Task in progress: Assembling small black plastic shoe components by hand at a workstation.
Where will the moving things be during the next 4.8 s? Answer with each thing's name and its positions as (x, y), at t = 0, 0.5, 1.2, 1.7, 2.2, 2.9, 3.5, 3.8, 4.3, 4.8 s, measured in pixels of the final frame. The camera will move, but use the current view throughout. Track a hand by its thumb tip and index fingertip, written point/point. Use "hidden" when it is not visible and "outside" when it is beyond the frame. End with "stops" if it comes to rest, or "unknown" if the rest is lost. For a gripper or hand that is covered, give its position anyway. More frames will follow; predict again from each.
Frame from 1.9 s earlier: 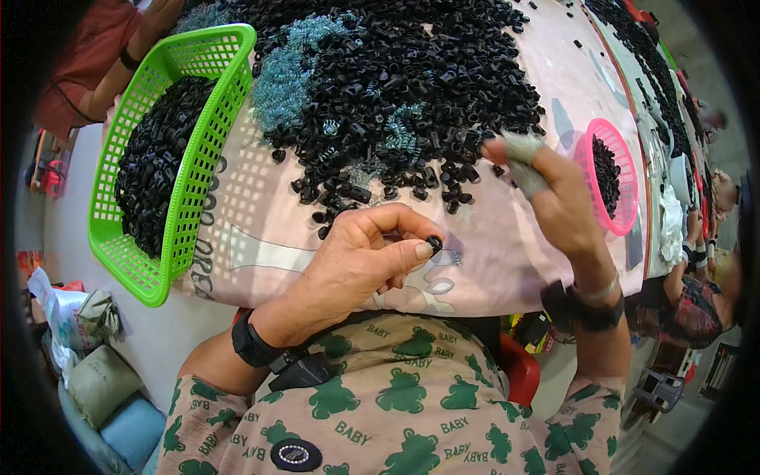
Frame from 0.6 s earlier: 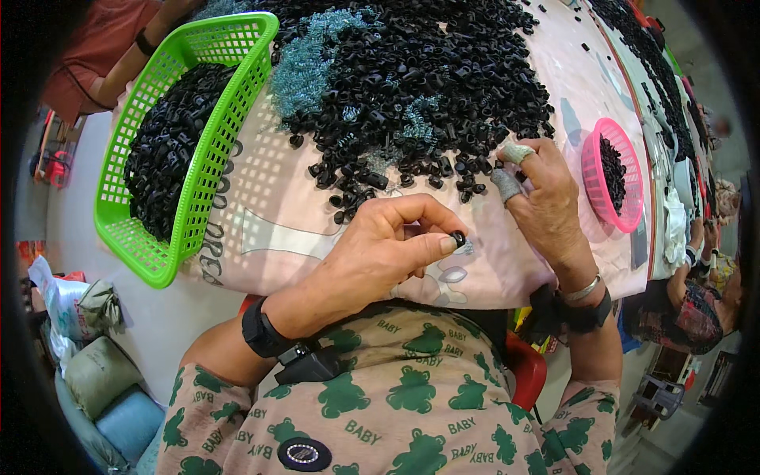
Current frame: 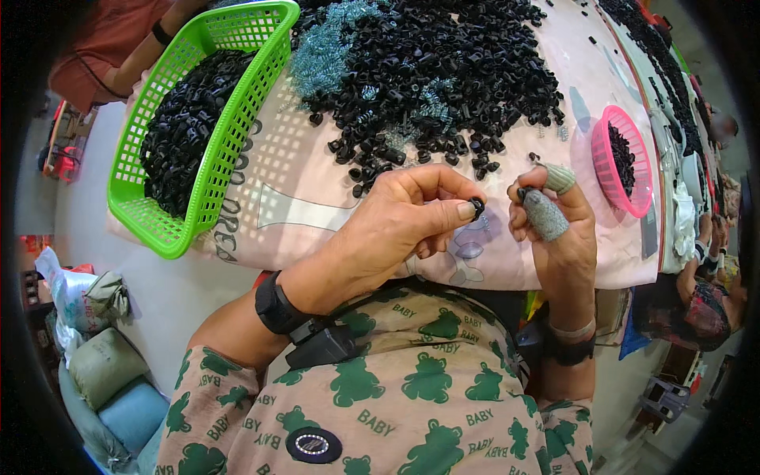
small black plastic plunger: (522, 194) (510, 202) (499, 197) (492, 203) (486, 201) (486, 203) (483, 209) (481, 210) (479, 211) (487, 206)
left hand: (472, 208)/(475, 203) (470, 204)/(475, 197) (473, 209)/(478, 203) (473, 209)/(476, 205) (475, 209)/(472, 206) (475, 211)/(472, 212) (469, 212)/(473, 212) (466, 221)/(466, 222) (472, 211)/(473, 215) (470, 223)/(470, 225)
right hand: (530, 195)/(526, 175) (522, 202)/(508, 181) (504, 209)/(495, 182) (501, 207)/(491, 184) (495, 207)/(496, 186) (465, 236)/(488, 191) (482, 234)/(489, 200) (478, 234)/(488, 202) (475, 237)/(482, 196) (484, 232)/(492, 198)

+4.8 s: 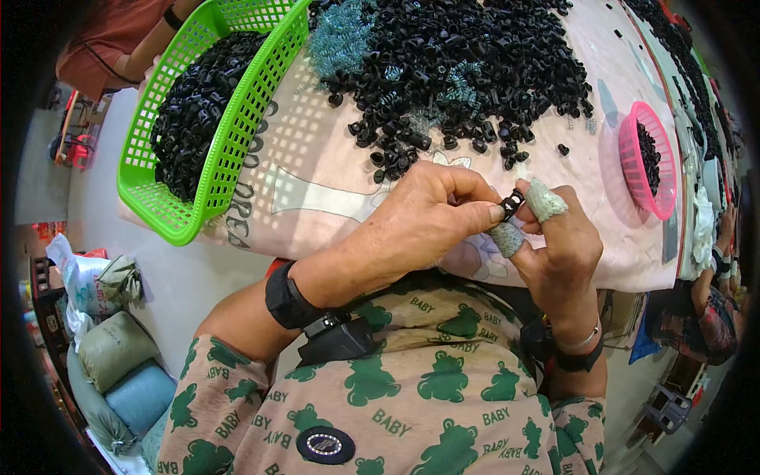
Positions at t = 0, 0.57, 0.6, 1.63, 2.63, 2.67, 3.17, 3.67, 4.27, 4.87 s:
black plastic cord-lock housing: (507, 210) (502, 218) (501, 217) (515, 229) (504, 221) (503, 221) (506, 219) (513, 216) (512, 222) (506, 225)
small black plastic plunger: (515, 198) (507, 210) (507, 209) (523, 212) (511, 210) (510, 210) (511, 210) (517, 206) (517, 206) (513, 211)
left hand: (497, 215)/(496, 217) (490, 223)/(489, 229) (490, 223)/(489, 229) (509, 205)/(522, 228) (499, 208)/(498, 222) (499, 207)/(499, 220) (500, 213)/(500, 223) (507, 210)/(508, 218) (498, 209)/(503, 217) (494, 209)/(498, 220)
right hand: (510, 225)/(521, 190) (499, 235)/(510, 210) (500, 235)/(510, 210) (479, 247)/(517, 190) (493, 231)/(509, 189) (497, 231)/(510, 189) (495, 231)/(510, 189) (495, 226)/(515, 184) (501, 223)/(517, 181) (493, 231)/(514, 187)

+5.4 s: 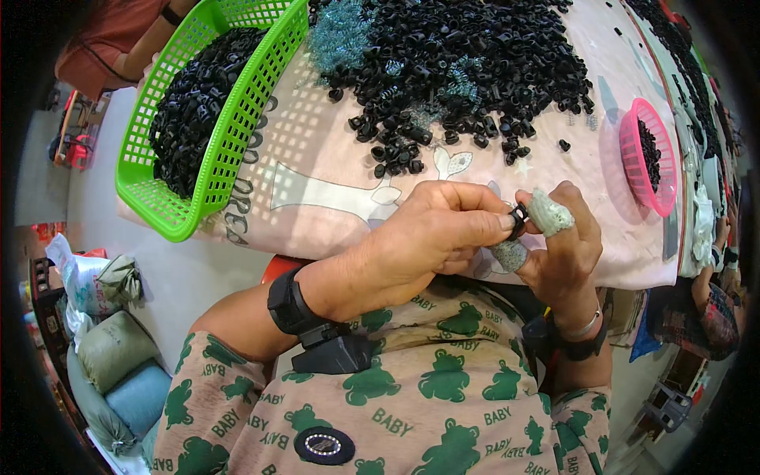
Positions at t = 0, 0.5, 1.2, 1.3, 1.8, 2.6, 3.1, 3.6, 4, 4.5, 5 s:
black plastic cord-lock housing: (517, 222) (516, 220) (494, 191) (490, 187) (474, 163) (475, 164) (481, 175) (475, 170) (470, 167) (458, 147) (498, 208)
left hand: (508, 220)/(511, 225) (505, 222)/(507, 222) (494, 196)/(495, 190) (486, 191)/(490, 184) (470, 163)/(478, 158) (470, 165)/(479, 159) (471, 179)/(482, 167) (450, 180)/(472, 158) (452, 176)/(472, 157) (443, 154)/(454, 141) (494, 202)/(502, 202)
right hand: (492, 232)/(524, 199) (498, 229)/(521, 199) (571, 178)/(574, 169) (566, 186)/(570, 174) (554, 186)/(539, 153) (547, 220)/(542, 193) (543, 213)/(541, 190) (530, 224)/(526, 206) (522, 229)/(520, 211) (524, 222)/(518, 196) (545, 203)/(544, 175)

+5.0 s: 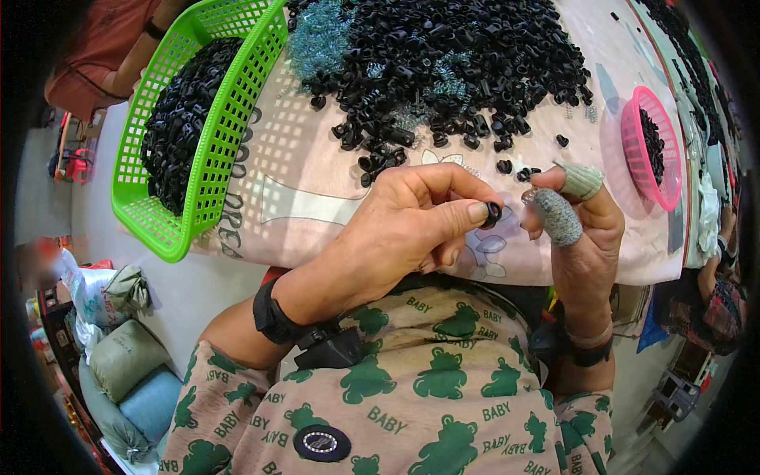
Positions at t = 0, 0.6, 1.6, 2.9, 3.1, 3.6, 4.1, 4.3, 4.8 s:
small black plastic plunger: (562, 140) (562, 140) hidden (503, 198) (500, 198) (497, 198) (496, 206) stops
left hand: (485, 209)/(495, 206) (484, 204)/(487, 203) (486, 212)/(486, 207) (490, 207)/(491, 202) (490, 211)/(490, 208) (488, 213)/(486, 212) (491, 209)/(494, 205) (493, 209)/(498, 206) (477, 220)/(479, 229)
right hand: (541, 208)/(540, 177) (507, 221)/(506, 192) (562, 156)/(566, 135) (513, 205)/(509, 182) (508, 208)/(508, 182) (482, 232)/(498, 181) (478, 233)/(497, 186) (480, 229)/(497, 189) (485, 233)/(499, 196)

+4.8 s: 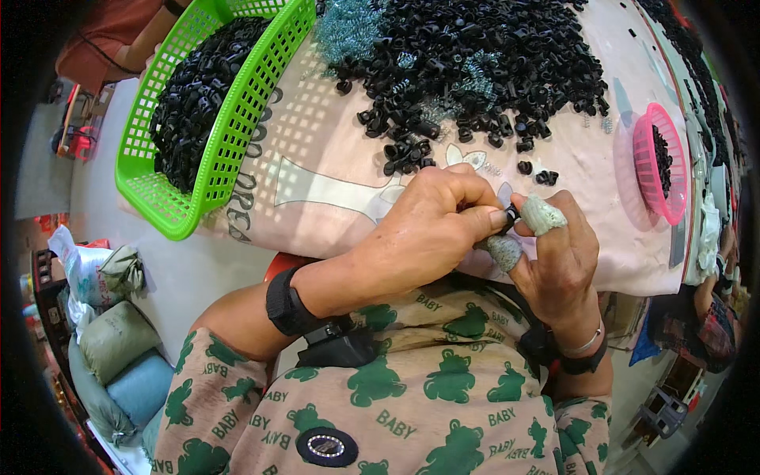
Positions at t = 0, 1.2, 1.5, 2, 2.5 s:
black plastic cord-lock housing: (508, 220) (520, 231) (520, 219) (517, 215) (516, 221)
small black plastic plunger: (514, 210) (529, 217) (522, 211) stops
left hand: (497, 218)/(497, 229) (516, 217)/(522, 218) (514, 223)/(512, 219) (512, 222)/(512, 216) (511, 220)/(512, 225)
right hand: (502, 233)/(521, 196) (487, 251)/(532, 196) (487, 240)/(523, 197) (494, 231)/(524, 193) (497, 226)/(530, 196)

